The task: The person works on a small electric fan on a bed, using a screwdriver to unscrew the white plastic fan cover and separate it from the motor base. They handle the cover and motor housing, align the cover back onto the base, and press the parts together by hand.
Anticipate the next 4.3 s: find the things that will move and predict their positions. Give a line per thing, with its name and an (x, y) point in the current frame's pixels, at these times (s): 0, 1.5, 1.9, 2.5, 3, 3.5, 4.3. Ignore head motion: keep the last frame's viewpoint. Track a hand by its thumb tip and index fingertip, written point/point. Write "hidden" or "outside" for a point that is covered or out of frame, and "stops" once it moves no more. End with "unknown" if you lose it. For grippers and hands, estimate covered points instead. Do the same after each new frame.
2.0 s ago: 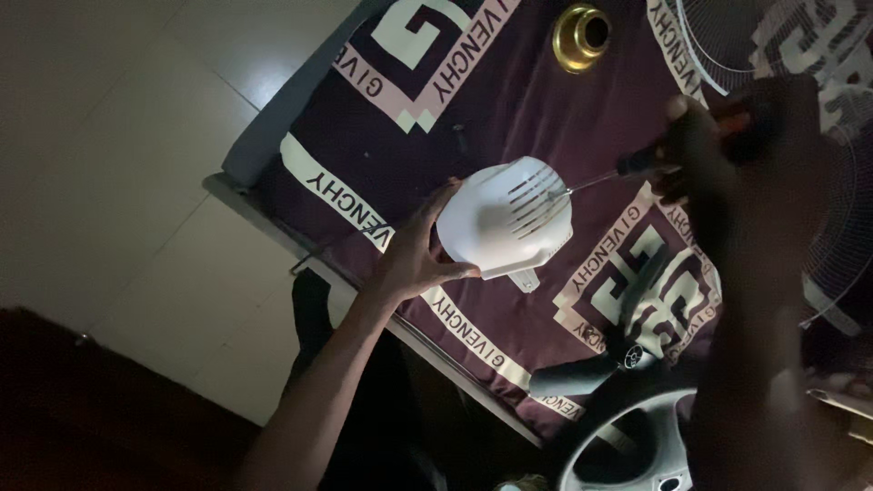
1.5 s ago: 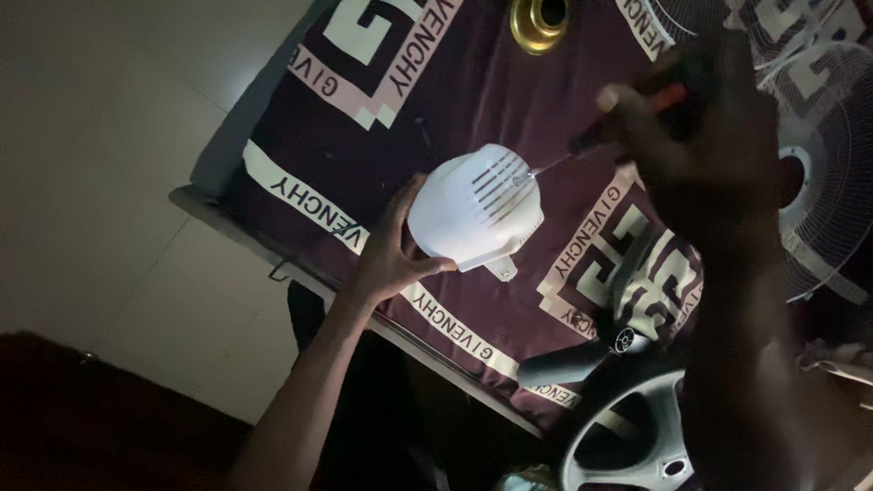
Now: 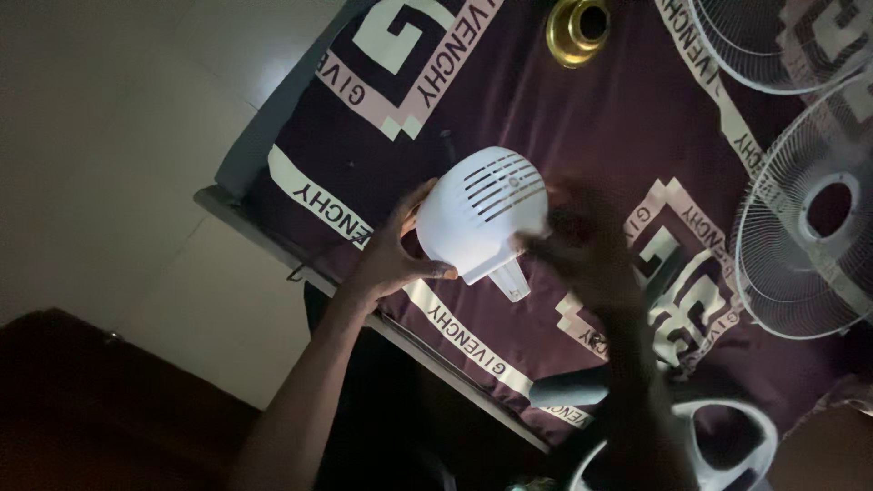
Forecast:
white fan motor housing with vented cover: (482, 213) hidden hidden hidden hidden hidden outside
black and red screwdriver: (566, 221) hidden hidden hidden outside outside outside

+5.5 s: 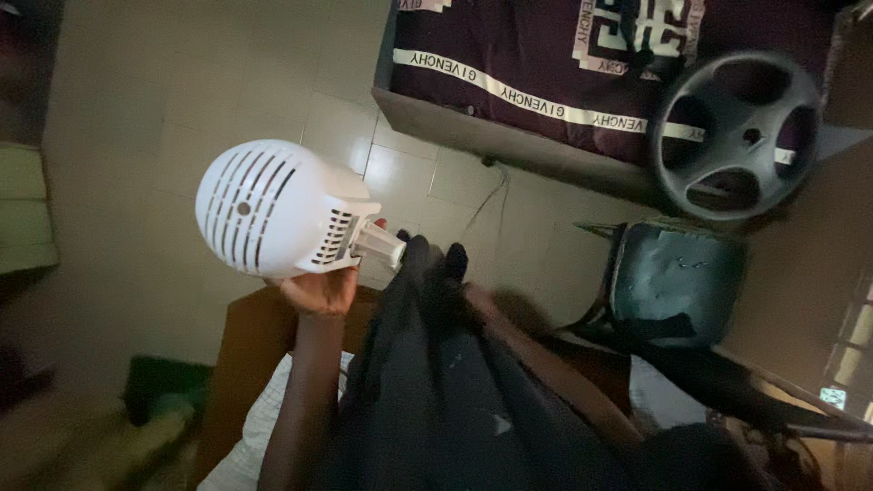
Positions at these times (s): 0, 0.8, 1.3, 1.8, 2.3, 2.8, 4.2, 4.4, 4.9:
white fan motor housing with vented cover: (282, 210) (201, 154) (94, 34) outside outside outside outside outside outside
black and red screwdriver: hidden (284, 146) (161, 11) outside outside outside outside outside outside
left hand: (254, 264)/(296, 198) (103, 227)/(174, 154) (45, 110)/(132, 43) outside outside outside outside outside outside
right hand: (448, 302)/(451, 300) (226, 168)/(221, 84) (118, 93)/outside outside outside outside outside outside outside

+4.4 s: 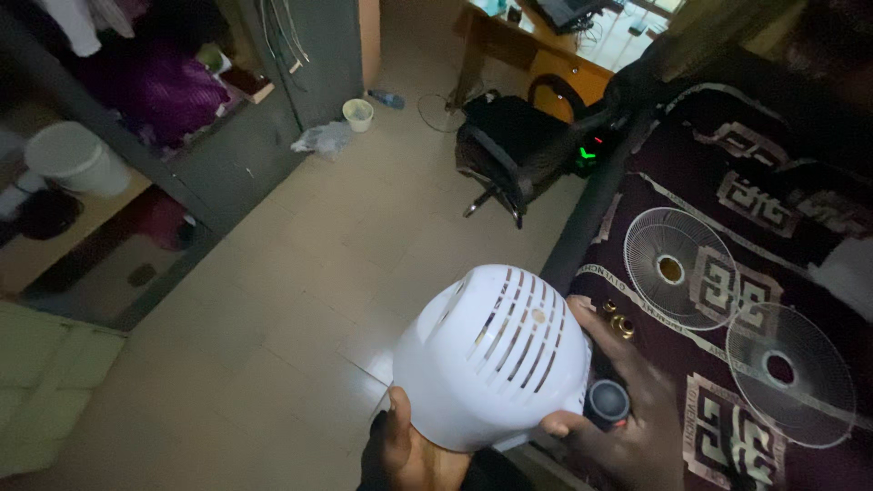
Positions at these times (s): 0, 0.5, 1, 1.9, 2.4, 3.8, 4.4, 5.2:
white fan motor housing with vented cover: (492, 357) (491, 360) (491, 357) (481, 350) (481, 353) (475, 356) (477, 364) (476, 356)
black and red screwdriver: (607, 402) (604, 402) (602, 397) (601, 380) (603, 383) (717, 237) (730, 270) (655, 233)
left hand: (388, 392)/(441, 332) (396, 394)/(428, 351) (403, 392)/(440, 344) (381, 382)/(439, 330) (376, 382)/(438, 333) (377, 384)/(432, 339) (378, 386)/(437, 341) (381, 373)/(436, 340)
right hand: (541, 421)/(584, 310) (541, 414)/(582, 312) (547, 411)/(576, 309) (530, 381)/(565, 290) (537, 394)/(568, 303) (667, 234)/(671, 197) (860, 239)/(783, 212) (746, 159)/(720, 142)

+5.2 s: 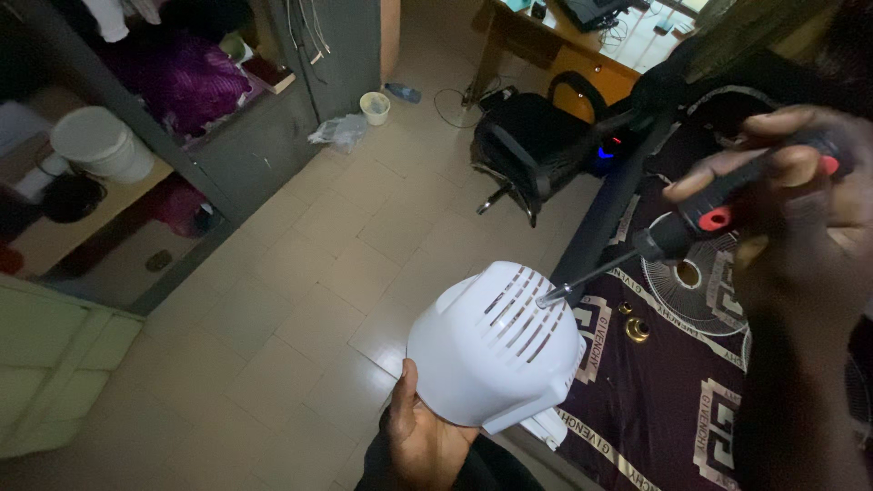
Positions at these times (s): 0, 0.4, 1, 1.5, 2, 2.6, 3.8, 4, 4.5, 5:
white fan motor housing with vented cover: (494, 348) (497, 350) (492, 349) (507, 337) (487, 351) (486, 349) (482, 358) (482, 362) (488, 373) (491, 373)
black and red screwdriver: (686, 228) (713, 228) (586, 352) (622, 367) (591, 375) (590, 372) (598, 402) (602, 408) (615, 431) (621, 431)
left hand: (400, 359)/(454, 330) (398, 358)/(458, 331) (398, 359)/(462, 330) (394, 359)/(462, 330) (386, 363)/(456, 325) (393, 373)/(446, 328) (385, 387)/(437, 334) (390, 403)/(440, 341) (396, 421)/(435, 361) (398, 422)/(436, 366)
right hand: (788, 154)/(758, 138) (787, 192)/(779, 148) (522, 403)/(561, 287) (550, 400)/(577, 282) (527, 415)/(555, 301) (530, 409)/(560, 306) (536, 429)/(572, 331) (537, 436)/(579, 332) (547, 465)/(589, 356) (552, 463)/(592, 353)

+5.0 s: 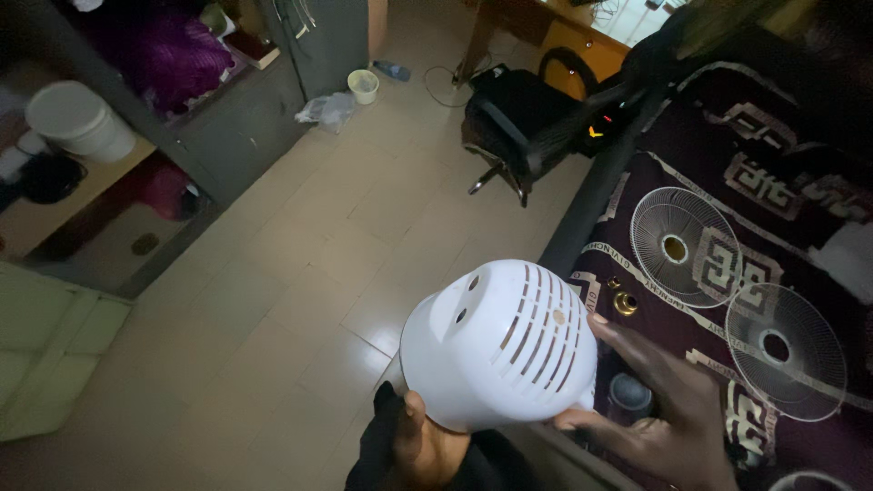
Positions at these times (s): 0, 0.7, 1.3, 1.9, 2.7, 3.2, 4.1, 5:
white fan motor housing with vented cover: (498, 345) (495, 346) (496, 347) (496, 346) (493, 346) (500, 345) (523, 331) (512, 341)
black and red screwdriver: (628, 396) (621, 395) (625, 391) (619, 387) (617, 390) (622, 388) (633, 376) (645, 394)
left hand: (408, 394)/(440, 341) (407, 389)/(434, 341) (399, 395)/(448, 349) (413, 386)/(440, 338) (415, 383)/(441, 359) (422, 386)/(452, 358) (451, 396)/(481, 361) (459, 409)/(478, 367)
right hand: (561, 427)/(600, 323) (554, 426)/(594, 324) (560, 422)/(592, 324) (558, 418)/(588, 322) (555, 416)/(586, 324) (565, 412)/(597, 321) (580, 398)/(605, 311) (580, 422)/(614, 330)

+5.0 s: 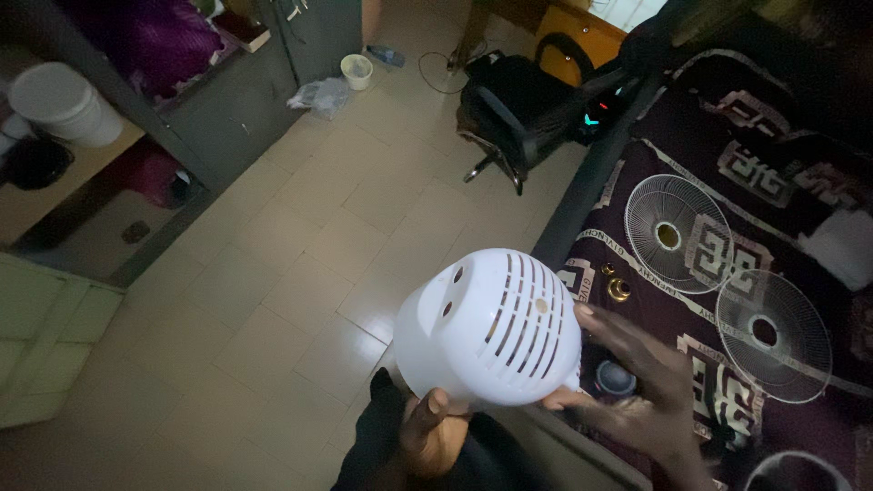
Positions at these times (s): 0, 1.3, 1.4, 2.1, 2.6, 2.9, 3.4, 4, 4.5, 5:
black and red screwdriver: (612, 378) (614, 385) (614, 384) (608, 374) (612, 378) (614, 377) (607, 371) (753, 334) (726, 237) (714, 244)
left hand: (436, 396)/(458, 356) (443, 393)/(451, 377) (444, 397)/(449, 375) (460, 397)/(467, 375) (470, 391)/(452, 363) (463, 386)/(475, 374) (441, 380)/(458, 344) (439, 374)/(454, 338) (450, 372)/(456, 338) (451, 377)/(468, 358)
right hand: (550, 405)/(583, 315) (550, 403)/(591, 319) (551, 402)/(590, 319) (547, 395)/(586, 313) (550, 391)/(586, 315) (553, 391)/(589, 313) (551, 400)/(587, 310) (785, 323)/(802, 229) (779, 229)/(794, 148) (791, 251)/(808, 169)

